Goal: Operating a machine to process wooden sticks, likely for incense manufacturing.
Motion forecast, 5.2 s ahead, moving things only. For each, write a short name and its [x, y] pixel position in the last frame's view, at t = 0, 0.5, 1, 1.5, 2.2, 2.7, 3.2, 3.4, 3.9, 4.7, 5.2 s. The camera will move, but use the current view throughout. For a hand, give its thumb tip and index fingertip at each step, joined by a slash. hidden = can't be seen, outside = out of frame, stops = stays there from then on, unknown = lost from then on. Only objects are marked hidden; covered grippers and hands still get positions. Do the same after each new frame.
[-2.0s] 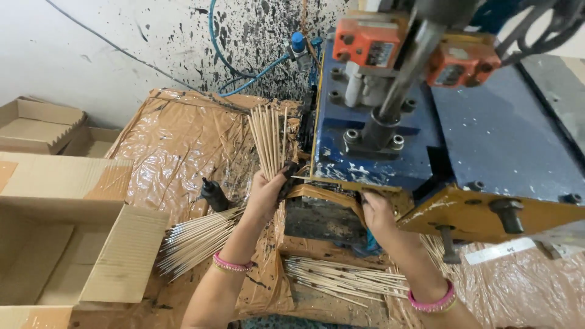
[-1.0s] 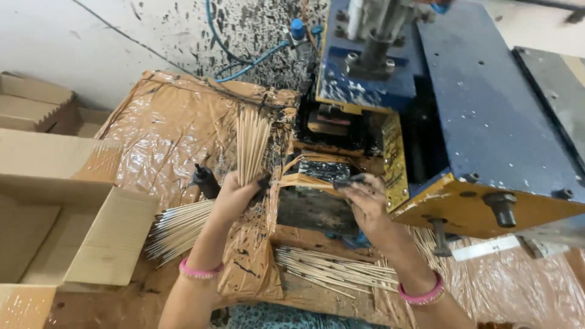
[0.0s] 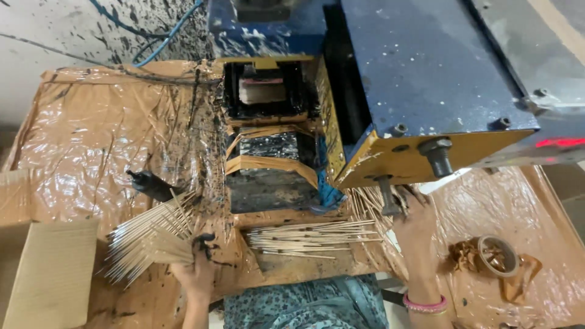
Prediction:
bundle of wooden sticks: [167, 247] [201, 178] [193, 121] [164, 213] [183, 114] [192, 125] [185, 231] [275, 223] [188, 123] [191, 261] [183, 131]
thin wooden stick: hidden [260, 192] [254, 152] hidden hidden hidden hidden hidden hidden hidden hidden
thin wooden stick: hidden hidden hidden [185, 187] [253, 148] [270, 147] hidden hidden hidden hidden hidden
thin wooden stick: hidden hidden hidden hidden hidden hidden [240, 207] [315, 215] [261, 150] hidden hidden
thin wooden stick: hidden hidden hidden hidden hidden hidden hidden hidden hidden [241, 216] [257, 155]
left hand: [201, 244]/[207, 236] [208, 205]/[217, 198] [219, 152]/[220, 158] [191, 224]/[196, 221] [208, 152]/[208, 155] [219, 152]/[222, 159] [225, 234]/[227, 237] [269, 236]/[263, 240] [214, 153]/[217, 158] [217, 243]/[218, 244] [211, 162]/[213, 165]
right hand: [403, 209]/[401, 188] [306, 194]/[301, 180] [322, 169]/[319, 157] [407, 205]/[409, 189] [304, 156]/[290, 148] [315, 154]/[305, 144] [382, 215]/[383, 196] [327, 223]/[324, 211] [315, 156]/[298, 145] [373, 210]/[379, 189] [302, 161]/[290, 152]

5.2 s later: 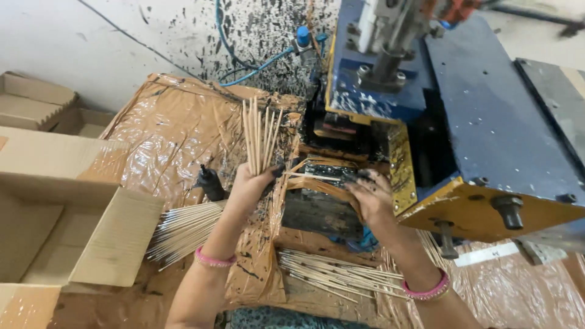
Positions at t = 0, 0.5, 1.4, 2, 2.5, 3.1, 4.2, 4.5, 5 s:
bundle of wooden sticks: [261, 139] [274, 131] [276, 179] [276, 130] [214, 240] [261, 127] [313, 256] [274, 165] [272, 131]
thin wooden stick: hidden hidden [323, 214] [316, 171] hidden hidden hidden hidden hidden
thin wooden stick: hidden hidden hidden hidden [240, 212] [316, 168] hidden hidden hidden
thin wooden stick: hidden hidden hidden hidden hidden hidden hidden [320, 199] [311, 171]
left hand: [274, 172]/[275, 174] [290, 161]/[289, 168] [274, 212]/[283, 208] [291, 159]/[291, 169] [240, 245]/[249, 241] [274, 163]/[273, 169] [294, 258]/[285, 265] [274, 193]/[280, 198] [288, 159]/[290, 165]
right hand: [355, 192]/[347, 182] [367, 193]/[365, 186] [372, 230]/[369, 215] [367, 200]/[368, 193] [440, 258]/[448, 245] [357, 188]/[350, 179] [363, 264]/[362, 237] [366, 218]/[366, 202] [367, 203]/[367, 196]

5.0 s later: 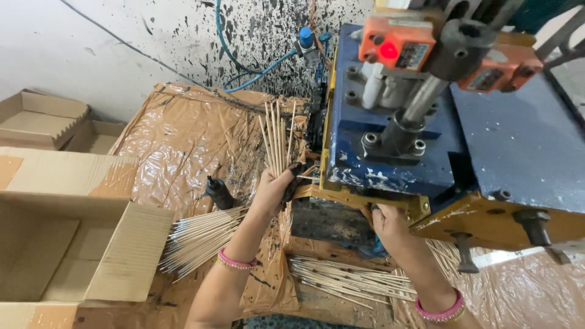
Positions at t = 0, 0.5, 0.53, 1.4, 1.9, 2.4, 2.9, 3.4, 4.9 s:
bundle of wooden sticks: [277, 140] [236, 203] [237, 213] [279, 135] [272, 218] [315, 280] [277, 140] [264, 159] [274, 144]
thin wooden stick: hidden [267, 186] [268, 194] [334, 178] [344, 206] hidden hidden hidden hidden
thin wooden stick: hidden hidden hidden hidden hidden [345, 259] [334, 179] [338, 189] hidden
left hand: [294, 169]/[296, 175] [252, 220]/[259, 231] [256, 229]/[263, 233] [295, 167]/[295, 174] [279, 226]/[285, 213] [307, 272]/[302, 269] [295, 168]/[294, 172] [283, 182]/[288, 191] [288, 171]/[292, 181]
right hand: [376, 210]/[376, 203] [462, 264]/[462, 252] [458, 267]/[460, 254] [382, 204]/[371, 183] [400, 236]/[397, 224] [372, 269]/[369, 248] [374, 194]/[367, 183] [392, 215]/[386, 206] [385, 206]/[381, 192]

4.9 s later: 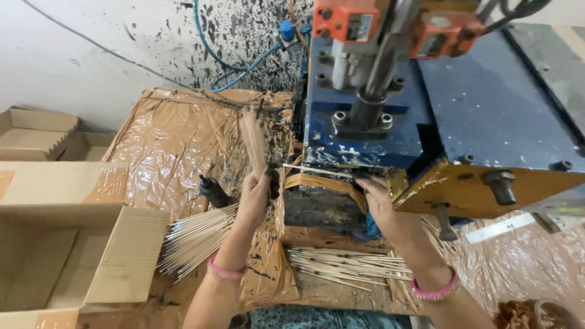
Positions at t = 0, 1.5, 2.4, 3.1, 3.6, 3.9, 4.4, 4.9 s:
bundle of wooden sticks: [253, 144] [259, 140] [259, 159] [255, 142] [317, 247] [258, 154] [255, 140] [232, 240]
thin wooden stick: hidden hidden [310, 192] [314, 177] hidden hidden hidden hidden
thin wooden stick: hidden hidden hidden hidden [344, 246] [309, 184] [302, 172] hidden
left hand: [269, 169]/[275, 179] [271, 166]/[276, 177] [262, 189]/[267, 194] [266, 167]/[275, 176] [293, 254]/[291, 253] [263, 183]/[266, 189] [271, 166]/[275, 177] [246, 251]/[252, 243]
right hand: [368, 193]/[362, 180] [362, 189]/[356, 180] [365, 196]/[362, 186] [368, 194]/[360, 184] [374, 248]/[373, 230] [351, 193]/[349, 181] [361, 193]/[361, 189] [437, 242]/[437, 230]

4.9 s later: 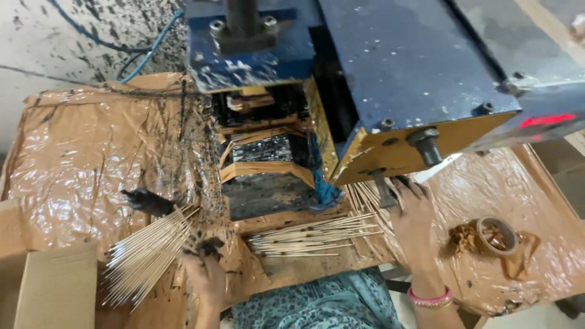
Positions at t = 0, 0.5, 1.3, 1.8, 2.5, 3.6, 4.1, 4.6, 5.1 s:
bundle of wooden sticks: [192, 245] [209, 171] [186, 149] [299, 233] [190, 127] [216, 173] [193, 132] [168, 204] [222, 171]
thin wooden stick: hidden [267, 189] [265, 164] hidden hidden hidden hidden hidden hidden
thin wooden stick: hidden hidden hidden [322, 230] [245, 157] hidden hidden hidden hidden
thin wooden stick: hidden hidden hidden hidden hidden [262, 194] [251, 154] hidden hidden
thin wooden stick: hidden hidden hidden hidden hidden hidden hidden [184, 182] [269, 196]
left hand: [211, 252]/[214, 242] [216, 199]/[222, 203] [204, 173]/[215, 168] [271, 249]/[273, 253] [216, 157]/[220, 164] [216, 209]/[218, 215] [213, 157]/[218, 167] [182, 217]/[188, 209] [218, 206]/[223, 219]
right hand: [395, 198]/[393, 186] [312, 185]/[308, 175] [319, 167]/[313, 159] [332, 233]/[327, 210] [312, 169]/[300, 153] [311, 191]/[305, 180] [319, 164]/[315, 156] [401, 188]/[403, 173] [320, 190]/[317, 183]

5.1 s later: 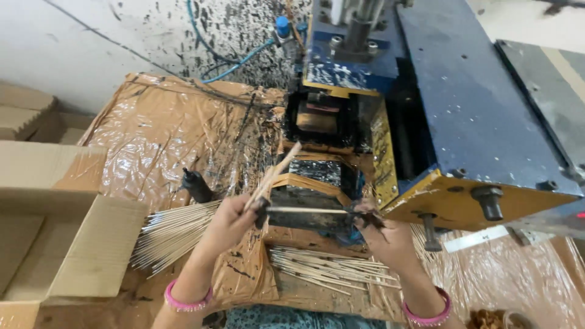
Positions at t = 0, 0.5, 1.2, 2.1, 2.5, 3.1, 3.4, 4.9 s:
bundle of wooden sticks: [272, 175] [257, 137] [270, 230] [244, 141] [230, 174] hidden hidden hidden
thin wooden stick: [308, 210] [294, 169] hidden hidden hidden hidden hidden hidden
thin wooden stick: hidden hidden [306, 221] [295, 171] hidden hidden hidden hidden
left hand: [260, 205]/[260, 219] [268, 162]/[272, 168] [269, 238]/[268, 243] [268, 162]/[268, 171] [233, 201]/[236, 191] [257, 173]/[259, 181] [257, 160]/[257, 165] [181, 240]/[183, 235]
right hand: [357, 219]/[356, 212] [353, 196]/[348, 181] [386, 259]/[386, 234] [355, 195]/[352, 186] [418, 237]/[416, 234] [347, 199]/[341, 189] [341, 187]/[329, 173] unknown

